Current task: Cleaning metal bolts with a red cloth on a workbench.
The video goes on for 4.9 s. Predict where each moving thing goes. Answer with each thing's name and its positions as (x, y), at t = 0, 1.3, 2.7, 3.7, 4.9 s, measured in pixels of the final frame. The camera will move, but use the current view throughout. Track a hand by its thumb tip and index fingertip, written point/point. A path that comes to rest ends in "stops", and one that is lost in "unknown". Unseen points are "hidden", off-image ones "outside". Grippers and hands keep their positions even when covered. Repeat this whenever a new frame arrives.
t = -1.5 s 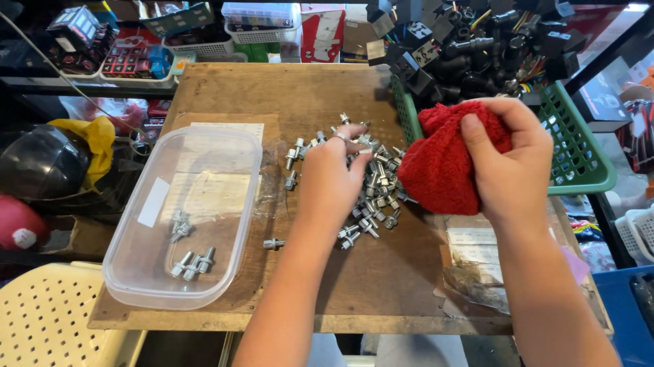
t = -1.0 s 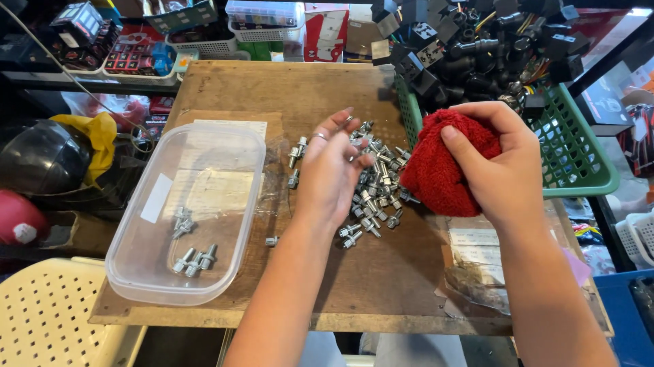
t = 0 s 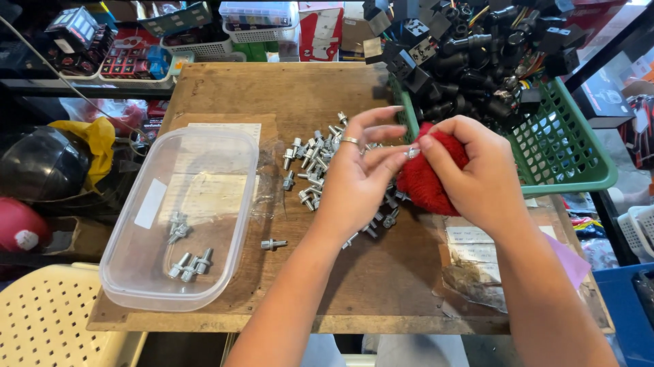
single silver bolt: (412, 152) (406, 150) (418, 139) (425, 134) (416, 138)
left hand: (404, 158)/(398, 114) (403, 155)/(405, 143) (359, 140)/(353, 116) (373, 142)/(369, 111) (386, 150)/(382, 121)
right hand: (424, 141)/(427, 144) (416, 157)/(416, 136) (429, 143)/(432, 137) (437, 133)/(436, 132) (426, 140)/(426, 136)

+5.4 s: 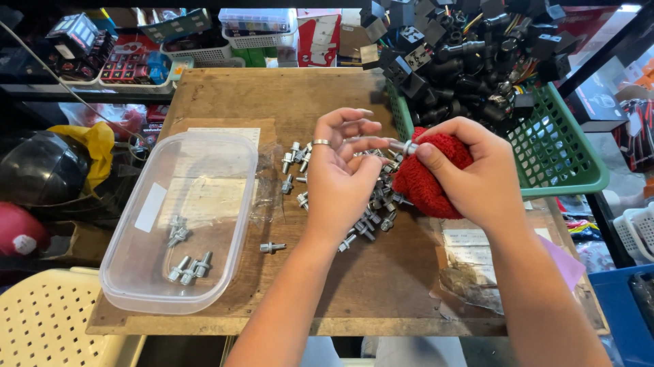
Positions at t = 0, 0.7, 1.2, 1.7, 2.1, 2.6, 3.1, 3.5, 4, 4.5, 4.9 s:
red cloth: (429, 177) (431, 174) (423, 180) (420, 180) (421, 179) (421, 177) (419, 178) (421, 177) (430, 170) (487, 158) (482, 154)
single silver bolt: (404, 147) (329, 161) hidden hidden hidden hidden hidden hidden hidden hidden hidden
handful of silver bolts: (186, 255) (186, 255) (186, 255) (186, 255) (205, 248) (198, 249) (191, 254) (175, 199) (332, 152) (395, 154) (407, 160)
left hand: (378, 156)/(363, 120) (344, 143)/(354, 127) (353, 171)/(369, 162) (196, 278)/(182, 211) (192, 255)/(203, 240) (178, 257)/(204, 252) (182, 274)/(205, 251) (175, 202)/(168, 173) (328, 114)/(347, 115) (406, 127)/(409, 127) (414, 129)/(426, 136)
right hand: (420, 146)/(420, 142) (433, 137)/(425, 128) (424, 140)/(431, 123) (416, 137)/(421, 130) (419, 137)/(424, 131) (420, 134)/(424, 130) (419, 136)/(422, 130) (419, 137)/(422, 130) (423, 140)/(430, 126) (481, 129)/(483, 117) (472, 130)/(477, 113)

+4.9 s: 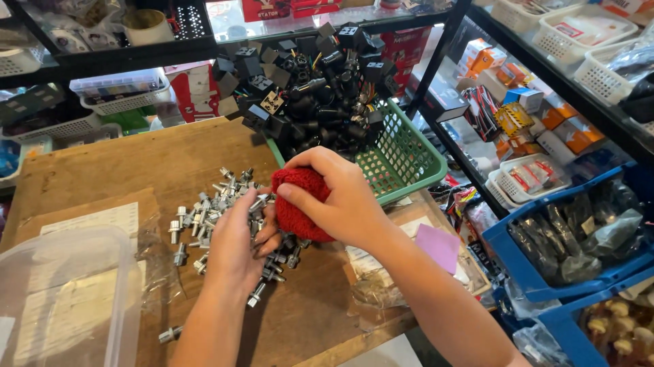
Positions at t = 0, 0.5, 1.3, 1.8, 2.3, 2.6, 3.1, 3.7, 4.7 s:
handful of silver bolts: (256, 217) (251, 225) (265, 213) (251, 215) (255, 218) (254, 220) (264, 219) (267, 209) (271, 203)
left hand: (253, 188)/(270, 189) (250, 196)/(254, 196) (258, 189)/(273, 198) (246, 198)/(250, 191) (251, 193)/(253, 194) (248, 190)/(251, 196) (265, 198)/(263, 192) (272, 200)/(284, 204) (259, 198)/(276, 224)
right hand: (283, 187)/(285, 170) (280, 217)/(276, 181) (284, 198)/(281, 174) (277, 210)/(270, 186) (274, 212)/(269, 193) (277, 206)/(271, 192) (283, 196)/(277, 184) (288, 189)/(271, 178) (303, 175)/(294, 164)

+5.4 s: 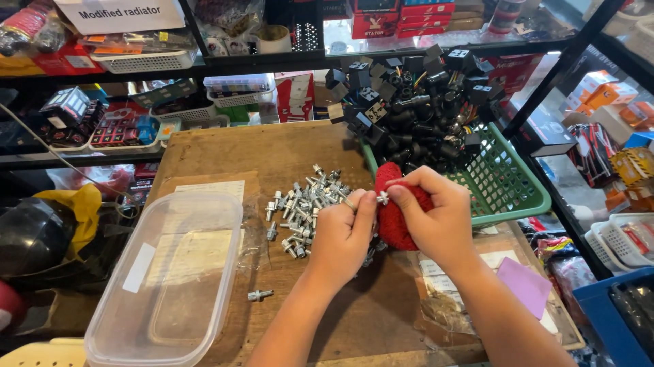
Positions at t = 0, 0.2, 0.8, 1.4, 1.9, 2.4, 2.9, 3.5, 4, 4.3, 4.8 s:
handful of silver bolts: (378, 201) (366, 195) (381, 200) (377, 196) (376, 197) (381, 200) (377, 199) (371, 199) (370, 201) (370, 206) (363, 200)
left hand: (371, 194)/(374, 228) (359, 187)/(369, 220) (379, 202)/(376, 225) (374, 198)/(375, 219) (373, 197)/(374, 222) (378, 201)/(374, 228) (370, 192)/(375, 217) (361, 189)/(371, 211) (361, 185)/(374, 217) (368, 184)/(380, 210) (370, 192)/(380, 198)
right hand: (395, 184)/(395, 186) (395, 185)/(387, 172) (388, 192)/(386, 193) (383, 191)/(379, 180) (384, 194)/(378, 185) (392, 189)/(382, 191) (384, 195)/(384, 188) (387, 191)/(381, 185) stops

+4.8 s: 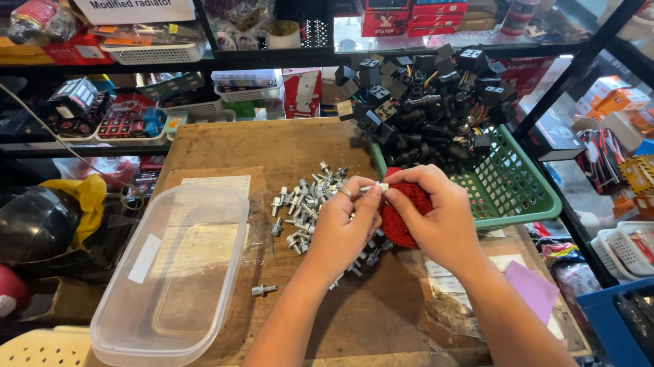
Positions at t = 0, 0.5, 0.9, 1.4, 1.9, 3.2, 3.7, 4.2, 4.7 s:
handful of silver bolts: (368, 198) (367, 213) (365, 213) (362, 216) (361, 216) (351, 207) (354, 205) (348, 205) (361, 205)
left hand: (376, 190)/(386, 196) (362, 183)/(379, 198) (368, 180)/(381, 197) (373, 183)/(384, 206) (367, 181)/(382, 202) (379, 189)/(376, 189) (382, 189)/(375, 187) (375, 187)/(374, 178) (381, 196)/(378, 183)
right hand: (390, 190)/(387, 181) (394, 186)/(391, 180) (390, 190)/(386, 184) (417, 183)/(426, 172) (388, 194)/(387, 190) (386, 199)/(383, 177) (391, 190)/(390, 175) (405, 178)/(401, 165) (388, 192)/(390, 176)

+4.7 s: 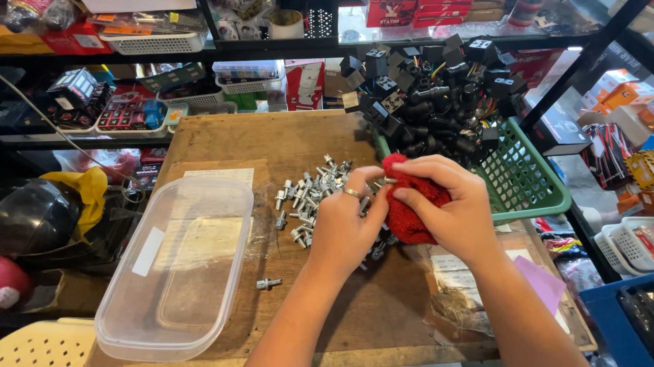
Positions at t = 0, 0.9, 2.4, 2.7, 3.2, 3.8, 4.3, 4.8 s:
handful of silver bolts: (366, 200) (380, 194) (380, 191) (374, 190) (379, 189) (354, 170) (311, 186) (336, 194)
left hand: (387, 191)/(384, 177) (397, 195)/(388, 193) (389, 190)/(384, 205) (383, 186)/(380, 198) (381, 185)/(381, 192) (351, 168)/(354, 181) (324, 156)/(325, 174) (334, 179)/(338, 170)
right hand: (393, 187)/(396, 170) (418, 169)/(406, 160) (396, 192)/(390, 185) (393, 189)/(389, 173) (389, 195)/(399, 193) (409, 171)/(409, 170) (406, 172)/(405, 168) (404, 175)/(401, 170)

